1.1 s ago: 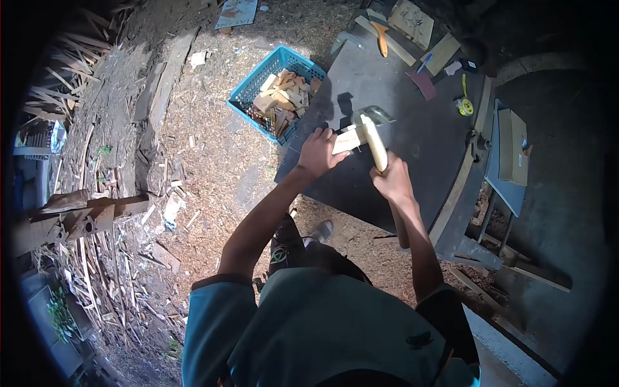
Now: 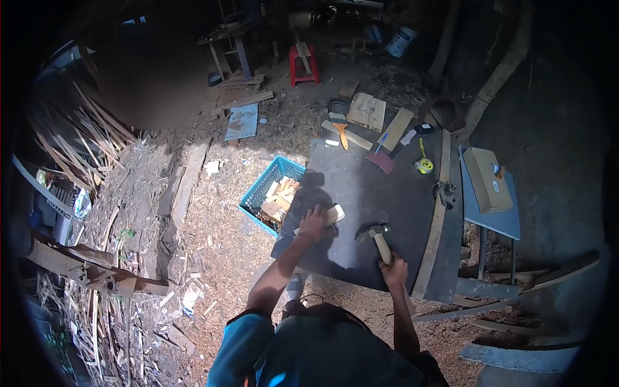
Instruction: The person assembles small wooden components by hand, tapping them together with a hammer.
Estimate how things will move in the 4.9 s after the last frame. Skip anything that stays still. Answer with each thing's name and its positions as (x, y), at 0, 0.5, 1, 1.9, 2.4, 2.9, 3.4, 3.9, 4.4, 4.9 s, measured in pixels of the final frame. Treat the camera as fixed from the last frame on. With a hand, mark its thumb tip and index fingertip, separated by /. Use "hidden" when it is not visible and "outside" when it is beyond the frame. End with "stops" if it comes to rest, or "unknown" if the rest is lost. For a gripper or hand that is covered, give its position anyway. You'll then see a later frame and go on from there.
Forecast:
claw hammer with wooden handle: (388, 258) (385, 257) (385, 256) (386, 256) (366, 256) (369, 258) (378, 263) (254, 230) (245, 150) hidden
small nailed wooden assembly: (327, 218) (321, 217) (308, 203) (242, 189) (209, 169) (190, 96) (197, 31) hidden hidden hidden
left hand: (334, 231)/(325, 212) (319, 201)/(328, 201) (298, 190)/(318, 185) (232, 186)/(246, 180) (200, 167)/(217, 168) (185, 96)/(196, 91) (196, 33)/(197, 22) (163, 213)/(160, 216) (233, 118)/(231, 120) (227, 108)/(225, 108)
right hand: (382, 263)/(391, 255) (379, 261)/(389, 251) (379, 261)/(390, 252) (375, 258)/(388, 252) (363, 251)/(368, 251) (364, 249)/(371, 249) (371, 256)/(383, 261) (271, 219)/(266, 224) (256, 143)/(253, 146) (259, 152)/(258, 154)

